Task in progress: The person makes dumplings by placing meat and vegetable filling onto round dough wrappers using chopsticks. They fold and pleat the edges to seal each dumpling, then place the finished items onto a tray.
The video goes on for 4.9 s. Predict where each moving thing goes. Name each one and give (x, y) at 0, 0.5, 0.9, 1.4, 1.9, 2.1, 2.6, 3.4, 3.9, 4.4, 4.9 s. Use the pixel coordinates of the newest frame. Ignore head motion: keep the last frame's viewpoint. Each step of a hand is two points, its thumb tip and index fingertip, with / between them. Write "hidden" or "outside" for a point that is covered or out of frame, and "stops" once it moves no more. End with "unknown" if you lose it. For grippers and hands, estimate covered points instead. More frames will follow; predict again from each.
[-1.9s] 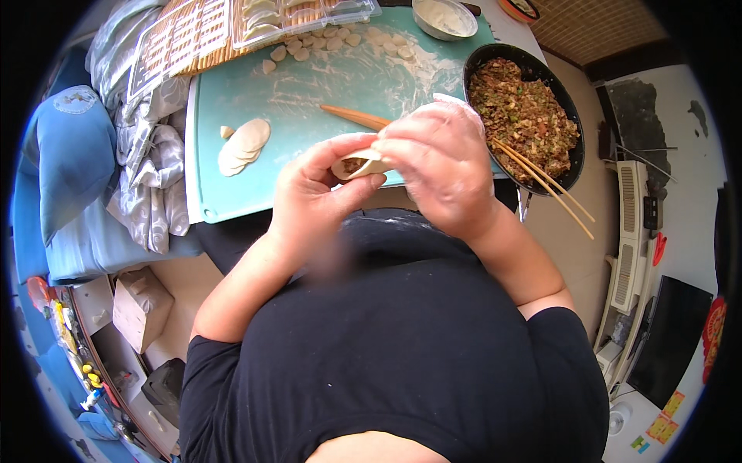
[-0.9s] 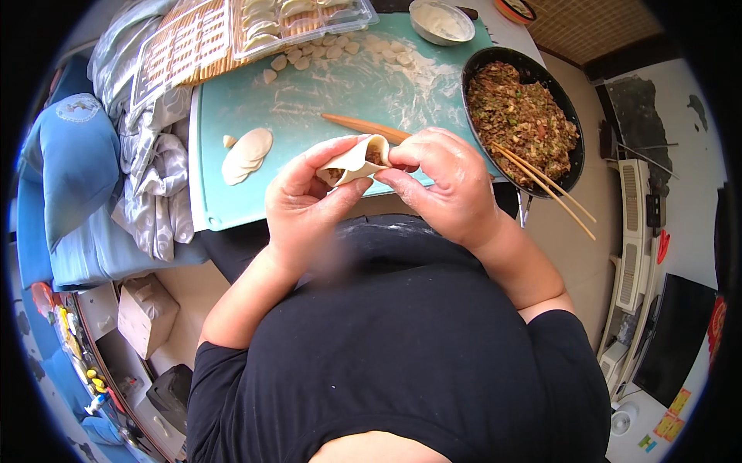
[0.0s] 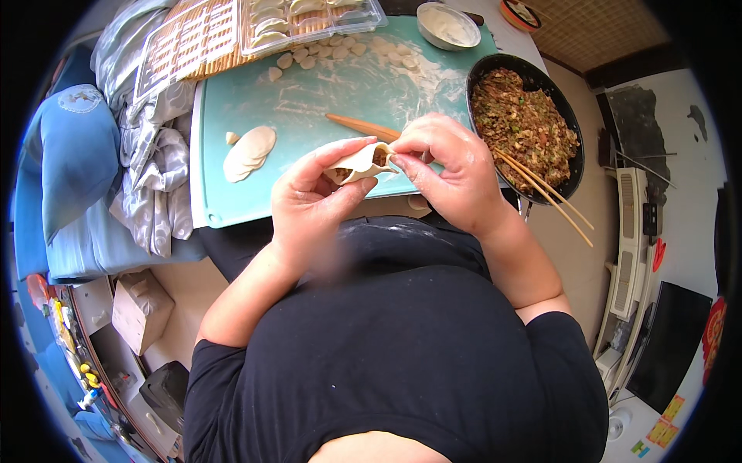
filled dumpling: (362, 163) (358, 163) (361, 165) (358, 171) (364, 175) (361, 178) (371, 178) (398, 139) (399, 149) (395, 154) (389, 162)
left hand: (370, 183)/(364, 140) (370, 181)/(363, 139) (370, 182)/(362, 139) (374, 187)/(368, 146) (379, 190)/(374, 151) (381, 191)/(377, 155) (389, 193)/(388, 157) (367, 147)/(367, 146) (387, 169)/(379, 154) (374, 162)/(377, 152) (360, 156)/(364, 143)
right hand: (400, 162)/(399, 149) (389, 167)/(396, 159) (380, 178)/(382, 136) (380, 169)/(372, 149) (382, 176)/(371, 148) (383, 179)/(369, 157) (390, 178)/(385, 163) (397, 163)/(390, 118) (391, 170)/(392, 125) (388, 174)/(387, 131) (391, 182)/(383, 147)

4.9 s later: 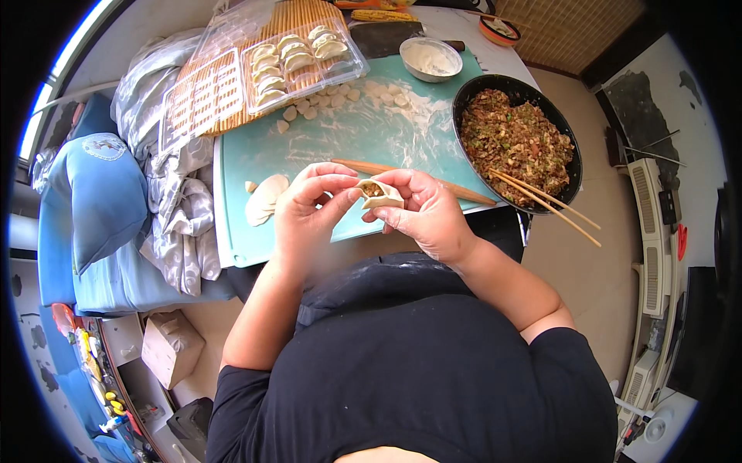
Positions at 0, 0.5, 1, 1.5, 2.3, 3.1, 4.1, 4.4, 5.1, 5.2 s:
filled dumpling: (379, 194) (384, 193) (383, 196) (383, 202) (382, 213) (382, 217) (365, 207) (348, 208) (328, 209) (328, 211)
left hand: (354, 193)/(356, 181) (371, 204)/(365, 191) (368, 208)/(365, 181) (369, 211)/(370, 191) (375, 222)/(380, 190) (380, 218)/(383, 207) (369, 218)/(361, 175) (356, 223)/(347, 186) (334, 223)/(327, 188) (336, 226)/(329, 189)
right hand: (383, 211)/(373, 183) (379, 209)/(373, 180) (381, 210)/(372, 180) (379, 218)/(366, 185) (380, 228)/(358, 200) (381, 229)/(360, 211) (373, 213)/(358, 188) (365, 215)/(360, 186) (350, 213)/(364, 212) (345, 212)/(361, 211)

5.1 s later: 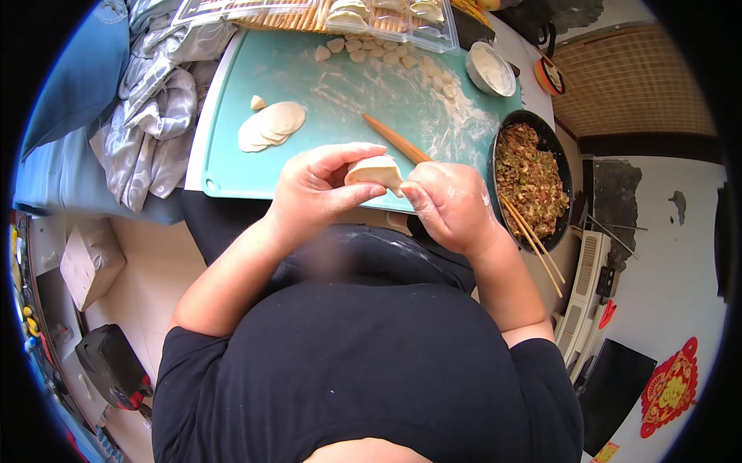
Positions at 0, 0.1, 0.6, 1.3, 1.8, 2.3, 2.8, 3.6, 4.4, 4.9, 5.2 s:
filled dumpling: (374, 174) (375, 176) (386, 188) (392, 167) (461, 29) (428, 20) (429, 27) stops
round dough wrapper: (284, 117) (284, 117) (284, 117) (284, 117) (284, 117) (284, 117) (284, 117) (332, 100) (367, 163) stops
wooden rolling pin: (415, 154) (415, 154) (415, 154) (415, 154) (415, 154) (415, 154) (415, 154) (415, 154) (448, 173) (400, 162) (398, 165)
left hand: (374, 193)/(382, 151) (377, 197)/(385, 153) (387, 202)/(391, 157) (389, 187)/(390, 156) (361, 175)/(360, 156) (341, 174)/(341, 159) (286, 131)/(283, 128) (318, 98)/(313, 96) (376, 152)/(378, 143) (337, 152)/(336, 122) (337, 161)/(336, 131)
right hand: (402, 191)/(416, 196) (398, 188)/(414, 194) (402, 195)/(415, 199) (396, 172)/(383, 145) (451, 39)/(451, 26) (435, 29)/(425, 17) (452, 56)/(451, 46) (535, 248)/(534, 244) (440, 194)/(448, 177) (406, 171)/(409, 152) (404, 176)/(410, 149)

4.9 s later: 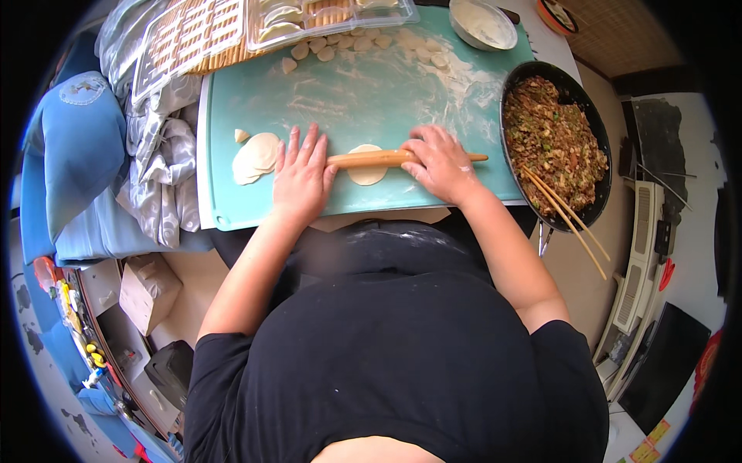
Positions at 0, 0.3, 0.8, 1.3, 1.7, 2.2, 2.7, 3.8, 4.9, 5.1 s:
round dough wrapper: (366, 164) (366, 164) (366, 164) (367, 163) (374, 133) (454, 178) (435, 184) (451, 173) (473, 141) (499, 136)
wooden rolling pin: (392, 157) (392, 162) (395, 177) (408, 184) (435, 158) stops
pair of wooden chopsticks: (568, 216) (568, 216) (568, 216) (568, 216) (568, 216) (568, 216) (602, 207) (584, 182) (581, 177) (602, 192)
left hand: (331, 160)/(321, 130) (333, 169)/(324, 138) (339, 184)/(334, 154) (363, 155)/(357, 143) (357, 128)/(360, 120) (445, 180)/(452, 159) (437, 179)/(441, 165) (451, 171)/(457, 152) (471, 126)/(476, 127) (498, 116)/(501, 120)
right hand: (410, 161)/(408, 140) (410, 166)/(410, 136) (420, 184)/(413, 162) (431, 188)/(418, 176) (447, 200)/(445, 183) (583, 248)/(575, 240) (602, 191)/(592, 185) (592, 168)/(576, 163) (598, 172)/(584, 167) (613, 187)/(599, 180)

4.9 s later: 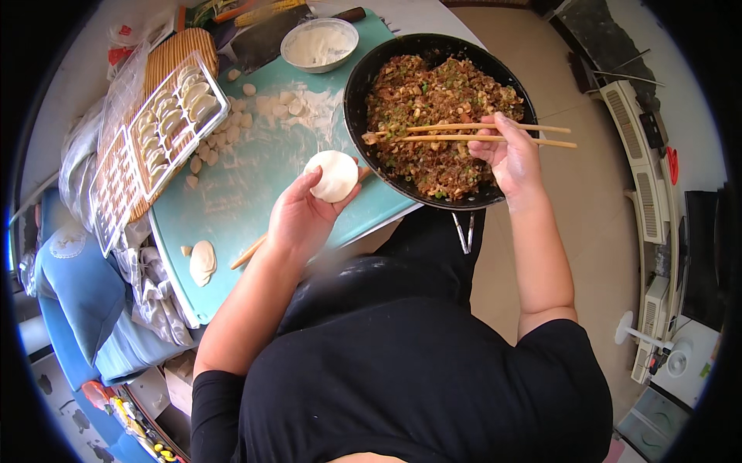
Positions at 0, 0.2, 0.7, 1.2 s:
round dough wrapper: (332, 176) (355, 155) (330, 177) (341, 194)
pair of wooden chopsticks: (485, 133) (510, 138) (479, 145) (491, 167)
left hand: (317, 166)/(337, 157) (339, 139)/(357, 135) (310, 164)/(330, 157) (326, 180)/(344, 175)
right hand: (501, 115)/(484, 120) (522, 123)/(503, 124) (461, 133)/(449, 135) (482, 154)/(467, 154)

